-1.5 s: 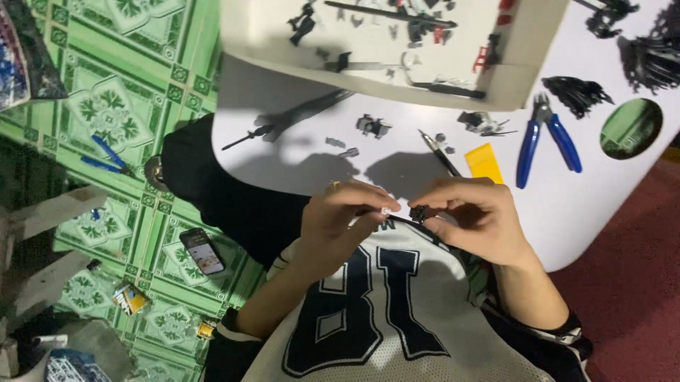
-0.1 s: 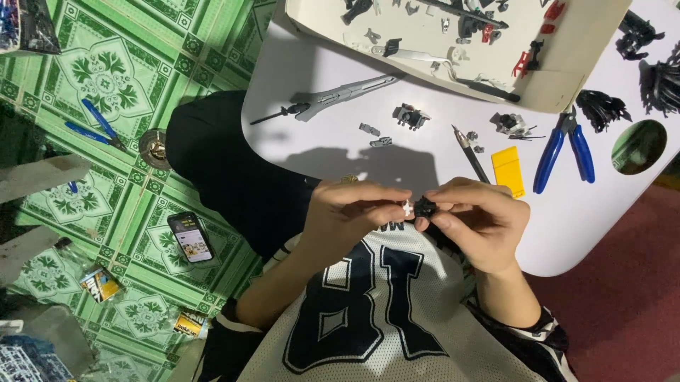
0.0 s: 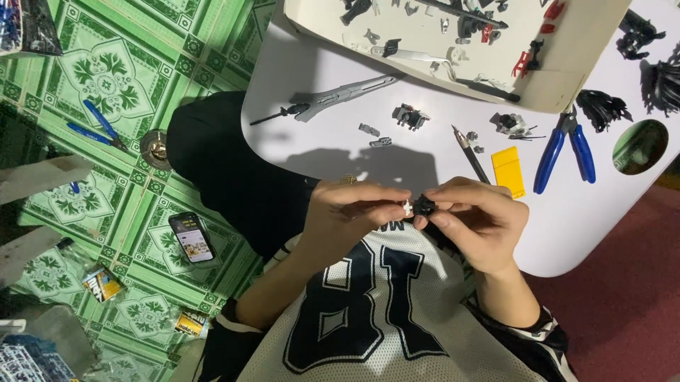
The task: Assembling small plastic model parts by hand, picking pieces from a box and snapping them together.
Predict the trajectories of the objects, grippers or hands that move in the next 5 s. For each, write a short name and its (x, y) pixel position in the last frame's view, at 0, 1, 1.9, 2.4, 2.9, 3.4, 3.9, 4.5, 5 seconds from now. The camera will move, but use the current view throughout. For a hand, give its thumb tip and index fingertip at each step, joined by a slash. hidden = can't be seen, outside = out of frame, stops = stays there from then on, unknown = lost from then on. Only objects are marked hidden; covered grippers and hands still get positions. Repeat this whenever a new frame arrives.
small black model assembly: (423, 206) (424, 200) (434, 209) (432, 212) (427, 212) (416, 212) (424, 212) (442, 222) (437, 229)
tiny white model piece: (407, 208) (413, 203) (411, 213) (397, 211) (397, 210) (398, 210) (398, 209) (404, 219) (405, 225)
left hand: (398, 211)/(402, 196) (405, 206)/(407, 189) (399, 218)/(407, 198) (392, 210)/(409, 203) (412, 226)/(416, 211) (404, 214)/(411, 213) (404, 218)/(416, 194) (405, 226)/(416, 202) (404, 235)/(410, 216)
right hand: (428, 215)/(427, 197) (430, 208)/(426, 189) (443, 210)/(430, 197) (441, 214)/(428, 202) (423, 217)/(424, 202) (420, 216)/(423, 201) (420, 219)/(431, 201) (441, 229)/(442, 210) (436, 238)/(445, 220)

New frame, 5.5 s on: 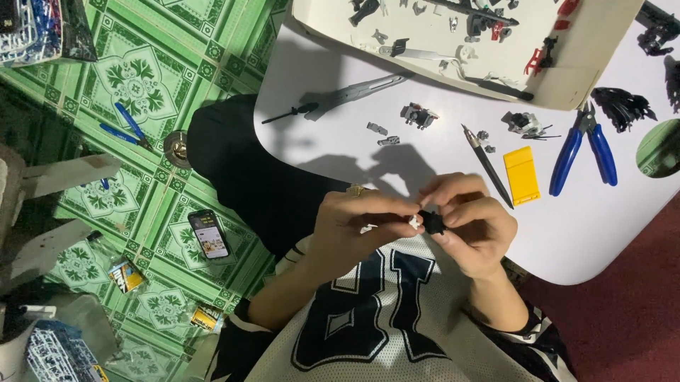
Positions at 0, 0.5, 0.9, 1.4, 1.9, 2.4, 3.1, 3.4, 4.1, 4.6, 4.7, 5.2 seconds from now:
small black model assembly: (432, 223) (428, 224) (432, 226) (428, 227) (424, 225) (416, 222) (414, 216) (414, 231) (379, 250) (427, 235) (435, 216) (425, 192)
tiny white model piece: (414, 222) (416, 226) (415, 223) (417, 230) (413, 227) (408, 223) (400, 223) (395, 242) (366, 250) (342, 229) (336, 214) hidden
left hand: (414, 231)/(418, 206) (411, 232)/(415, 213) (413, 232)/(418, 210) (415, 235)/(420, 216) (410, 236)/(414, 216) (404, 233)/(405, 214) (398, 224)/(407, 211) (390, 237)/(400, 228) (370, 262)/(371, 243) (342, 243)/(344, 228) (336, 223)/(340, 220) (313, 13)/outside
right hand: (434, 230)/(449, 223) (428, 230)/(439, 221) (430, 230)/(440, 219) (426, 229)/(437, 221) (426, 226)/(432, 222) (423, 223)/(427, 220) (412, 224)/(418, 207) (404, 243)/(413, 221) (385, 257)/(386, 254) (427, 248)/(436, 238) (431, 232)/(439, 217) (431, 209)/(425, 194)

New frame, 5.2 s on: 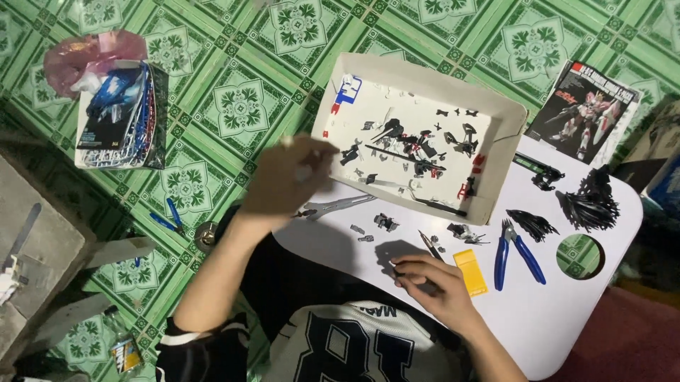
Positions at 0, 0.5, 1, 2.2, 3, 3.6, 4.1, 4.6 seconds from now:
small black model assembly: (396, 272) (406, 261) (425, 252) (389, 290) (390, 285) (388, 280) (380, 274) (380, 277)
small light gray model piece: hidden hidden hidden (381, 290) (375, 283) (374, 282) (384, 277) (382, 278)
left hand: (326, 163)/(335, 152) (376, 93)/(372, 94) (381, 88)/(379, 89) (370, 294)/(368, 291) (368, 283)/(371, 280) (367, 283)/(367, 284) (373, 276)/(372, 282) (373, 277)/(373, 281)
right hand: (402, 285)/(397, 272) (410, 274)/(409, 263) (430, 264)/(430, 246) (394, 297)/(394, 281) (389, 293)/(395, 281) (384, 288)/(396, 276) (384, 281)/(392, 280) (385, 284)/(393, 283)

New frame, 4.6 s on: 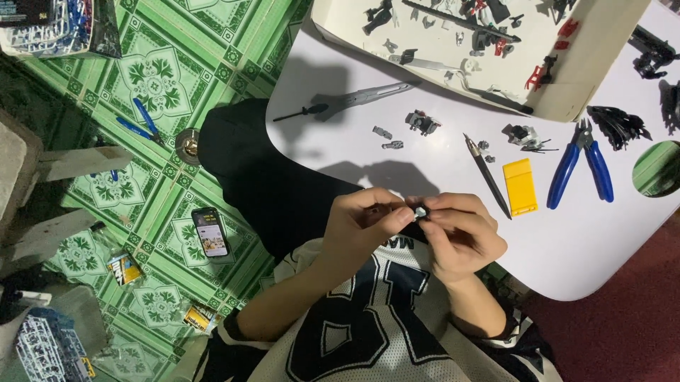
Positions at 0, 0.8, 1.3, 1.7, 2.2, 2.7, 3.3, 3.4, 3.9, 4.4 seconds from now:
small black model assembly: (418, 210) (418, 215) (416, 220) (419, 223) (423, 233) (416, 231) (416, 225) (418, 224) (420, 217) (426, 217)
tiny white model piece: hidden hidden hidden hidden hidden hidden hidden hidden (372, 208) (399, 209)
small light gray model piece: (421, 212) (418, 217) (415, 220) (418, 222) (418, 233) (412, 230) (414, 225) (416, 223) (419, 215) (424, 215)
left hand: (411, 212)/(409, 216) (412, 222)/(402, 214) (413, 216)/(422, 203) (408, 224)/(419, 203) (414, 238)/(422, 224) (414, 246)/(418, 219) (414, 243)/(414, 214) (382, 238)/(402, 210) (380, 208)/(380, 190) (389, 216)/(397, 208)
right hand: (422, 219)/(432, 217) (425, 223)/(432, 219) (420, 226)/(425, 212) (428, 231)/(430, 215) (441, 232)/(431, 222) (430, 233)/(425, 218) (429, 234)/(431, 213) (429, 233)/(431, 212) (430, 226)/(432, 207) (440, 228)/(437, 207)

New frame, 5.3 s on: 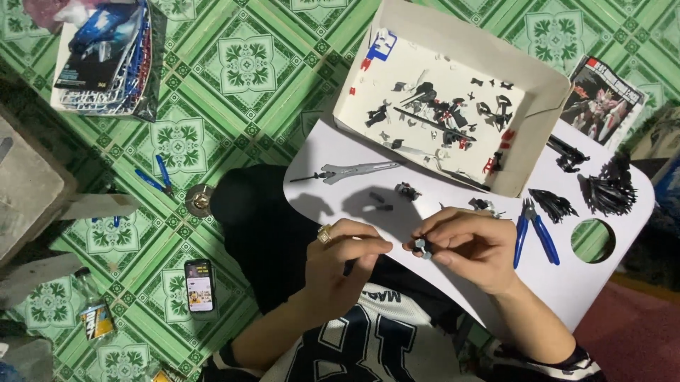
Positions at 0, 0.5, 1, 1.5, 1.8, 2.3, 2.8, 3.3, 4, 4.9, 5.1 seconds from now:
small black model assembly: (422, 246) (411, 252) (399, 244) (404, 244) (401, 246) (392, 247) (394, 253) (402, 263) (394, 254) stops
tiny white model piece: hidden hidden (385, 244) (388, 245) (385, 245) (385, 251) (386, 255) (400, 269) (388, 255) (392, 256) (392, 260)
small light gray model piece: (421, 245) (408, 252) (396, 241) (399, 241) (396, 243) (387, 243) (388, 249) (397, 260) hidden (394, 251) (395, 254)
left hand: (376, 254)/(385, 248) (389, 261)/(390, 255) (379, 249)/(384, 239) (384, 252)/(385, 239) (381, 251)/(381, 238) (374, 255)/(384, 245) (378, 262)/(388, 255) (394, 280)/(386, 267) (377, 255)/(383, 248) (382, 261)/(388, 254) (383, 267)/(387, 260)
right hand: (435, 258)/(435, 242) (424, 264)/(423, 249) (410, 255)/(411, 241) (415, 249)/(415, 238) (412, 250)/(412, 241) (406, 252)/(407, 245) (405, 253)/(402, 248) (414, 266)/(415, 261) (406, 253)/(397, 251) (412, 252)/(403, 252) (412, 272)/(408, 254)

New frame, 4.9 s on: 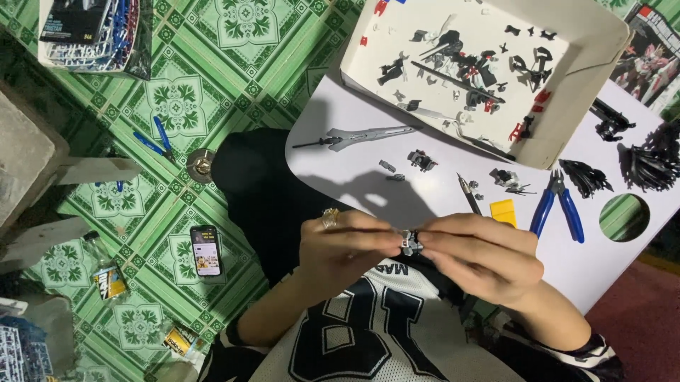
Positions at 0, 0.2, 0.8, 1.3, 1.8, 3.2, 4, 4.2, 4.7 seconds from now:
small black model assembly: (410, 242) (410, 245) (413, 229) (413, 228) (415, 236) (424, 236) (421, 224) (421, 221) (419, 214)
small light gray model piece: (409, 237) (409, 240) (410, 235) (412, 228) (412, 235) hidden hidden hidden (417, 212)
left hand: (394, 246)/(402, 240) (395, 253)/(400, 247) (397, 239)/(404, 230) (408, 241)/(409, 221) (400, 240)/(404, 231) (422, 244)/(426, 218) (428, 234)/(429, 208) (429, 225)/(426, 201) (426, 222)/(420, 191)
right hand: (429, 240)/(420, 240) (427, 259)/(424, 241) (428, 234)/(421, 224) (426, 235)/(422, 218) (419, 244)/(419, 226) (431, 243)/(415, 234) (432, 225)/(416, 228) (430, 221)/(413, 227) (428, 220)/(414, 217)

